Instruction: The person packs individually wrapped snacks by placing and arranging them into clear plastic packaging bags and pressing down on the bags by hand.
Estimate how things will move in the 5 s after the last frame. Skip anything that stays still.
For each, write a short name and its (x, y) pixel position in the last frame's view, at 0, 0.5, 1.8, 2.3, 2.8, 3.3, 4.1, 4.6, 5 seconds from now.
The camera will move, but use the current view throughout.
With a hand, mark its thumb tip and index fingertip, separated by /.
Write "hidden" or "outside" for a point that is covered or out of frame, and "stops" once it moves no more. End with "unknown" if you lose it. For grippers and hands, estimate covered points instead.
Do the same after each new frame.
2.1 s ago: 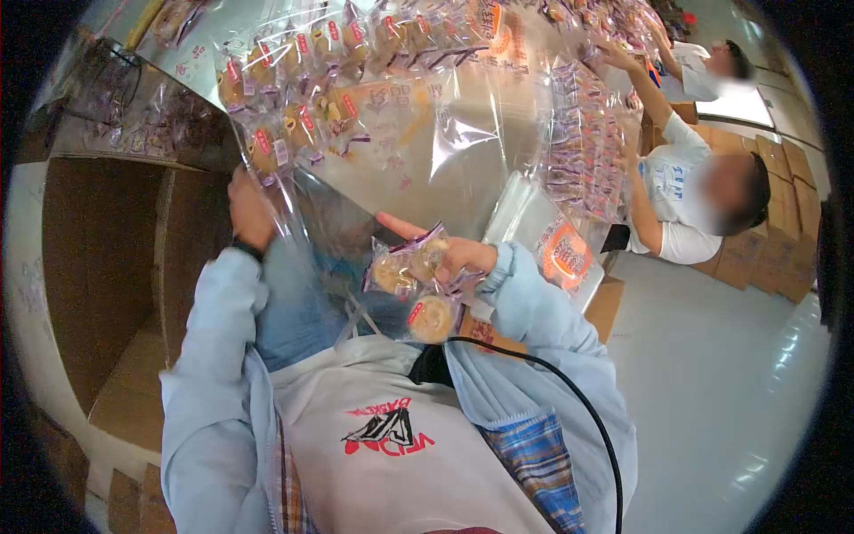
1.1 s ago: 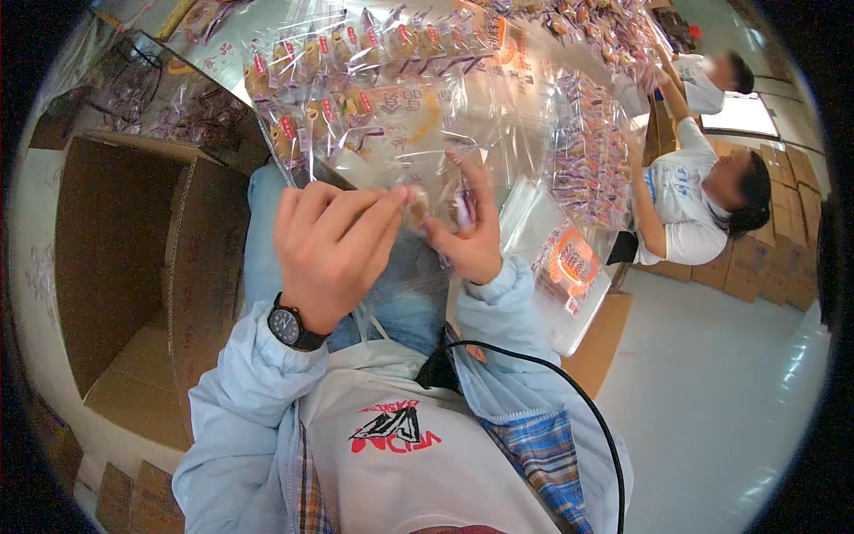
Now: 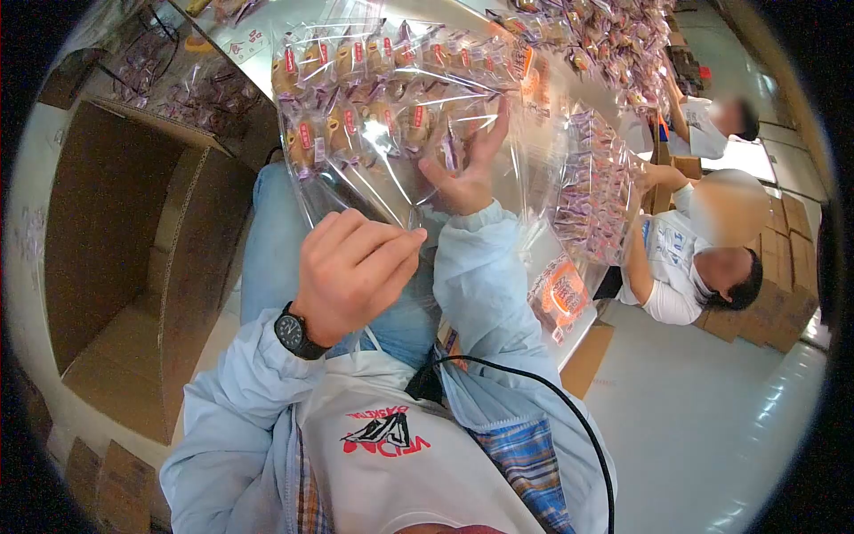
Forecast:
left hand: (406, 249)/(417, 237) (396, 247)/(407, 234) (403, 255)/(410, 245) (406, 260)/(416, 251) (406, 258)/(415, 248) (401, 258)/(408, 250) (398, 255)/(406, 243) (392, 299)/(405, 296) (433, 303)/(430, 256)
right hand: (415, 160)/(501, 98) (442, 158)/(483, 108) (435, 143)/(476, 106) (450, 138)/(467, 114) (441, 141)/(471, 102) (454, 147)/(475, 111) (453, 150)/(463, 107) (455, 145)/(467, 107) (444, 154)/(471, 107)

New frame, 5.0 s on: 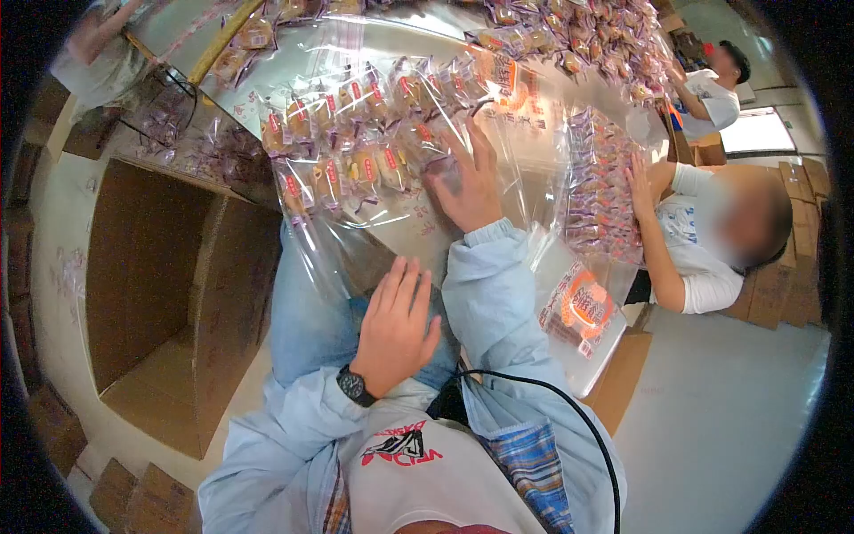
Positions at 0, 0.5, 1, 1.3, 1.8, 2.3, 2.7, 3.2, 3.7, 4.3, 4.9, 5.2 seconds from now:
handful of purple-wrapped cakes: hidden hidden hidden hidden hidden hidden (534, 45) (515, 37) (526, 36) (521, 38) (555, 45) (541, 341)
left hand: (434, 321)/(425, 276) (420, 251)/(392, 196) (428, 238)/(400, 181) (422, 235)/(394, 179) (418, 176)/(418, 139) (434, 173)/(436, 129) (426, 171)/(436, 135) (424, 176)/(440, 143) (431, 165)/(427, 141) (426, 167)/(430, 146) (435, 163)/(438, 152) (433, 166)/(440, 149)
right hand: (432, 179)/(444, 130) (397, 188)/(399, 153) (424, 176)/(435, 130) (420, 181)/(433, 135) (432, 175)/(445, 139) (430, 172)/(445, 132) (477, 385)/(439, 365) (497, 34)/(522, 26) (522, 38)/(531, 17) (513, 34)/(519, 23) (566, 45)/(573, 26) (557, 338)/(498, 291)

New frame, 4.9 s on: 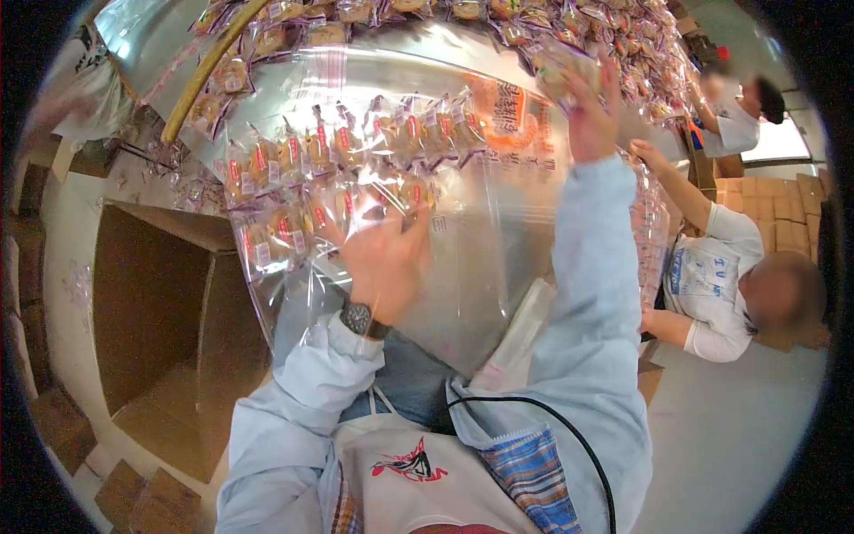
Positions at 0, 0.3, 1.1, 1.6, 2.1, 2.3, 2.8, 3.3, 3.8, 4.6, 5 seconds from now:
clear plastic packaging bag with rows of snacks: (367, 214) (367, 214) (367, 214) (367, 214) (367, 214) (367, 214) (367, 214) (367, 214) (367, 214) (351, 240) (351, 250)
handful of purple-wrapped cakes: (566, 75) (484, 472) (428, 285) (441, 298) (433, 276) (451, 275) (451, 235) (445, 213) (444, 208) (441, 215) (448, 248)
left hand: (419, 226)/(422, 213) (416, 231)/(423, 213) (399, 251)/(407, 233) (417, 329)/(406, 290) (406, 276)/(418, 244) (415, 267)/(415, 226) (412, 236)/(392, 213) (402, 238)/(407, 203) (441, 233)/(456, 202) (434, 235)/(438, 207) (404, 274)/(409, 231)
right hand: (578, 77)/(588, 50) (516, 454)/(456, 410) (449, 286)/(460, 254) (446, 280)/(484, 257) (423, 297)/(460, 261) (431, 278)/(463, 249) (426, 245)/(465, 220) (427, 234)/(471, 205) (449, 244)/(475, 204) (474, 332)/(477, 314) (469, 341)/(476, 324)

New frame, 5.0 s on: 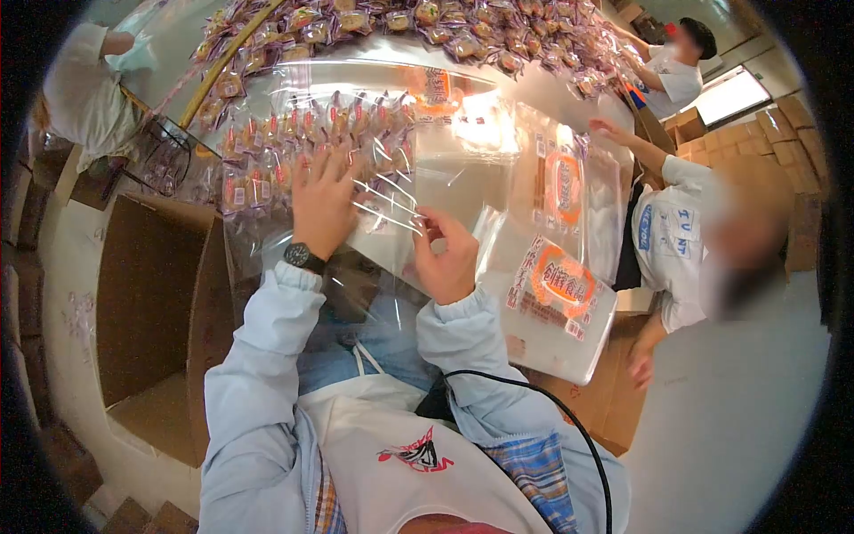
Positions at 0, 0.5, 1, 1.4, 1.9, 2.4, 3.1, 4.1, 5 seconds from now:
clear plastic packaging bag with rows of snacks: (320, 180) (324, 184) (326, 184) (328, 185) (319, 186) (311, 188) (314, 189) (325, 166) (343, 145)
left hand: (363, 198)/(361, 156) (366, 195)/(364, 159) (387, 209)/(405, 173) (380, 188)/(392, 159) (400, 202)/(409, 166) (277, 295)/(255, 289) (243, 251)/(239, 241) (250, 240)/(248, 231) (291, 235)/(291, 217)
right hand: (418, 226)/(420, 208) (421, 239)/(424, 217) (419, 244)/(420, 222) (422, 243)/(424, 223) (433, 228)/(438, 209) (413, 262)/(415, 271) (257, 219)/(227, 204) (259, 188)/(245, 171) (292, 177)/(289, 138)

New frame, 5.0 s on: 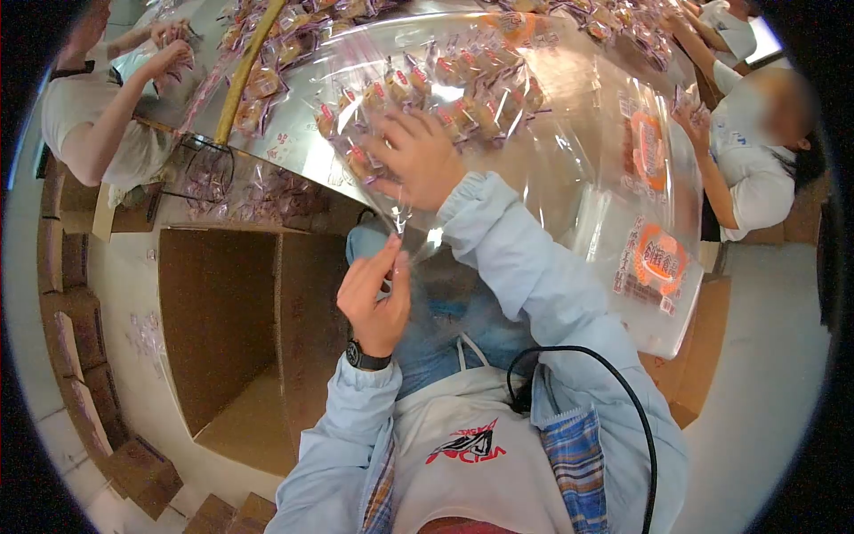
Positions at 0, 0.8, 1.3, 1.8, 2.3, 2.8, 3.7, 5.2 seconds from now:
clear plastic packaging bag with rows of snacks: (434, 136) (439, 144) (446, 152) (463, 153) (453, 144) (435, 148) (434, 144) (431, 142)
left hand: (397, 257)/(396, 237) (389, 271)/(382, 251) (381, 276)/(373, 261) (370, 276)/(365, 263) (377, 300)/(372, 291) (391, 251)/(373, 241) (391, 240)/(369, 230) (388, 243)/(375, 243)
right hand: (378, 181)/(366, 137) (410, 187)/(394, 145) (434, 176)/(425, 141) (441, 168)/(439, 135) (454, 168)/(447, 137) (423, 167)/(424, 137) (462, 210)/(466, 162) (449, 159)/(427, 130)

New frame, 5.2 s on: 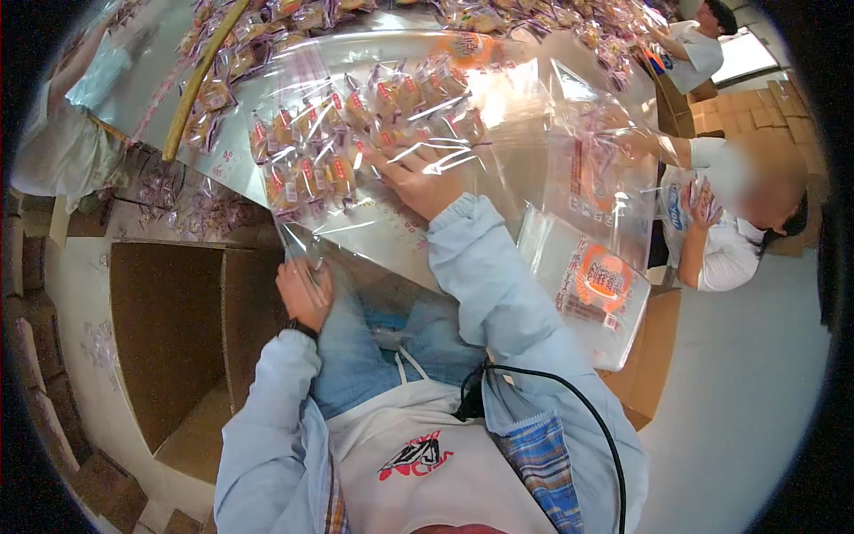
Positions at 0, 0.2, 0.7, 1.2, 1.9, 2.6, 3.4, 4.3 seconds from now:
clear plastic packaging bag with rows of snacks: (371, 167) (374, 166) (392, 184) (394, 164) (387, 159) (378, 166) stops
handful of purple-wrapped cakes: hidden hidden hidden hidden (467, 25) outside (474, 24) (422, 272)
left hand: (328, 264)/(316, 263) (371, 373)/(363, 373) (412, 243)/(396, 197) (402, 199)/(378, 163) (373, 180)/(380, 141) (363, 194)/(361, 148) (369, 188)/(360, 149) (365, 193)/(355, 153)
right hand: (389, 183)/(368, 155) (393, 183)/(377, 149) (490, 314)/(483, 303) (503, 72)/(516, 47) (447, 34)/(479, 14) outside (478, 35)/(470, 13) (409, 274)/(415, 234)

